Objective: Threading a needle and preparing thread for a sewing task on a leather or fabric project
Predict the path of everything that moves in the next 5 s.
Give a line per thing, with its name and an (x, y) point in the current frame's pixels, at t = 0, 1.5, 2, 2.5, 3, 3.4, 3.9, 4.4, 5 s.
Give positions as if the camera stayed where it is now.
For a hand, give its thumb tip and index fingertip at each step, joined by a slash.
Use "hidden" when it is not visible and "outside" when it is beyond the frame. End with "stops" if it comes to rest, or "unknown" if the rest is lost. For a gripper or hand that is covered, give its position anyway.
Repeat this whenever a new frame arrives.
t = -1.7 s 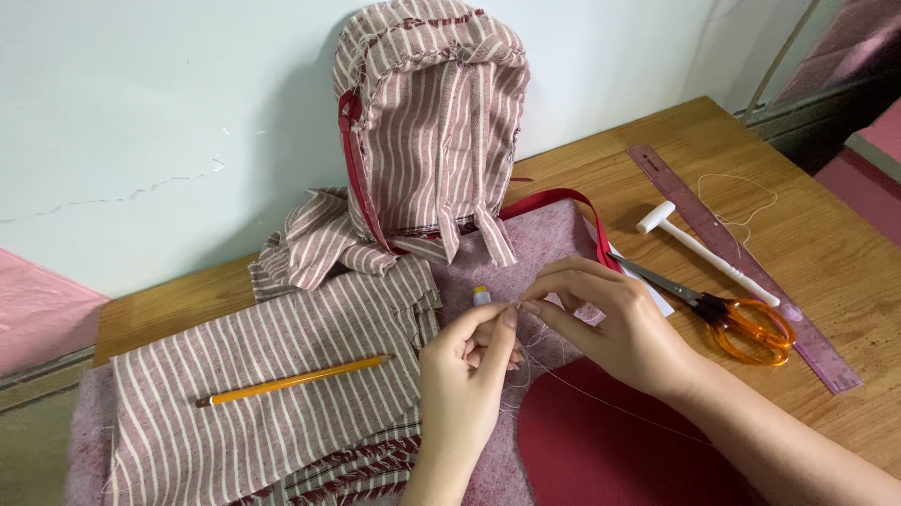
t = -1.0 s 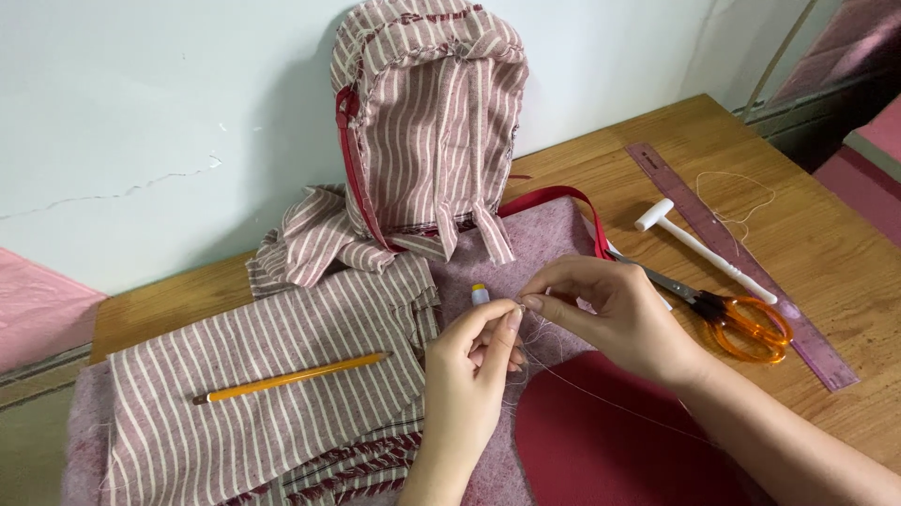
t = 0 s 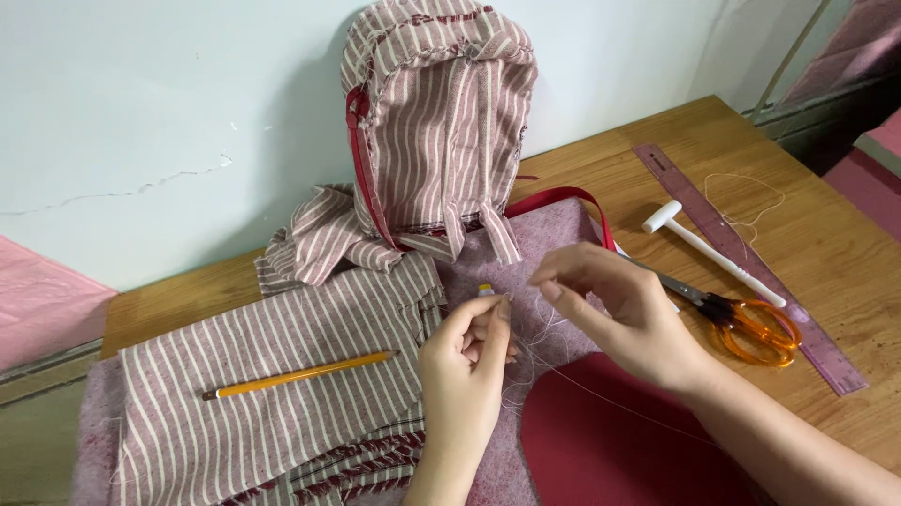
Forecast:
left hand: (508, 311)/(513, 305) (520, 318)/(527, 313) (518, 315)/(525, 316) stops
right hand: (547, 291)/(535, 286) (531, 311)/(520, 302) (534, 307)/(523, 300) (532, 308)/(521, 306) stops

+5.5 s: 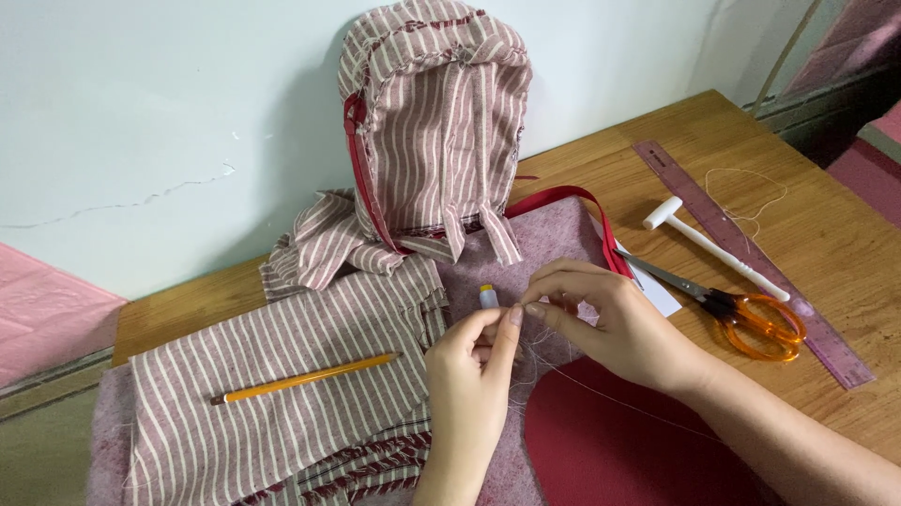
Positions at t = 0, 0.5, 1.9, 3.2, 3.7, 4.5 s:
thin white sewing thread: (541, 360) (541, 361) (540, 361) (536, 366) (536, 370) (557, 324)
left hand: (518, 314)/(522, 322) (516, 316)/(521, 320) (519, 316)/(523, 324) (516, 319)/(522, 311) (512, 313)/(513, 302) (540, 332)/(545, 335)
right hand: (534, 311)/(519, 310) (532, 308)/(520, 310) (535, 301)/(524, 305) (526, 318)/(516, 303) (530, 326)/(507, 310) (555, 277)/(539, 283)

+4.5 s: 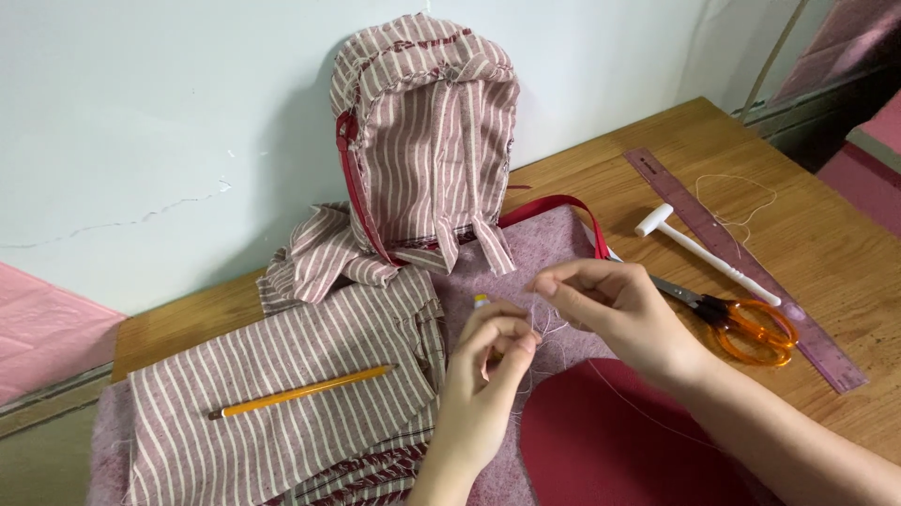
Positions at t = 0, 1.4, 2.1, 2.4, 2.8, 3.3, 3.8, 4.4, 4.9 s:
thin white sewing thread: (549, 332) (539, 342) (524, 356) stops
left hand: (532, 341)/(537, 343) (487, 319)/(492, 307) (503, 331)/(502, 320) (515, 334)/(506, 319) (501, 331)/(502, 316) (492, 328)/(494, 311) stops
right hand: (547, 286)/(532, 291) (545, 275)/(531, 274) (517, 303)/(502, 297) (516, 303)/(501, 300) (514, 301)/(505, 300) (508, 318)/(499, 316) (506, 327)/(494, 320) (506, 321)/(500, 315) (507, 324)/(501, 316)

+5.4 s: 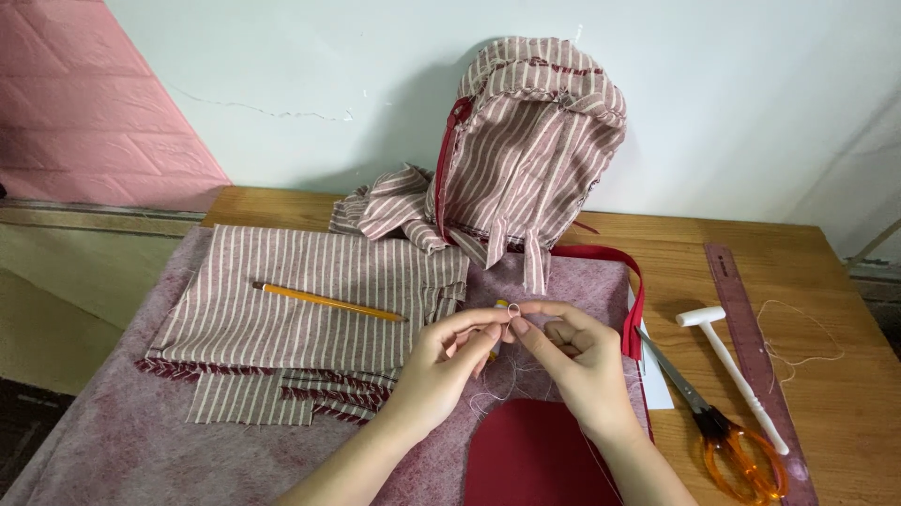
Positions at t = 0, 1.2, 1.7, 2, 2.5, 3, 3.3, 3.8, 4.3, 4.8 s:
left hand: (498, 331)/(515, 316) (508, 341)/(514, 326) (504, 342)/(512, 325) (501, 339)/(512, 323) (502, 339)/(509, 324) (501, 337)/(508, 326) (502, 337)/(509, 325) (501, 337)/(505, 327) stops

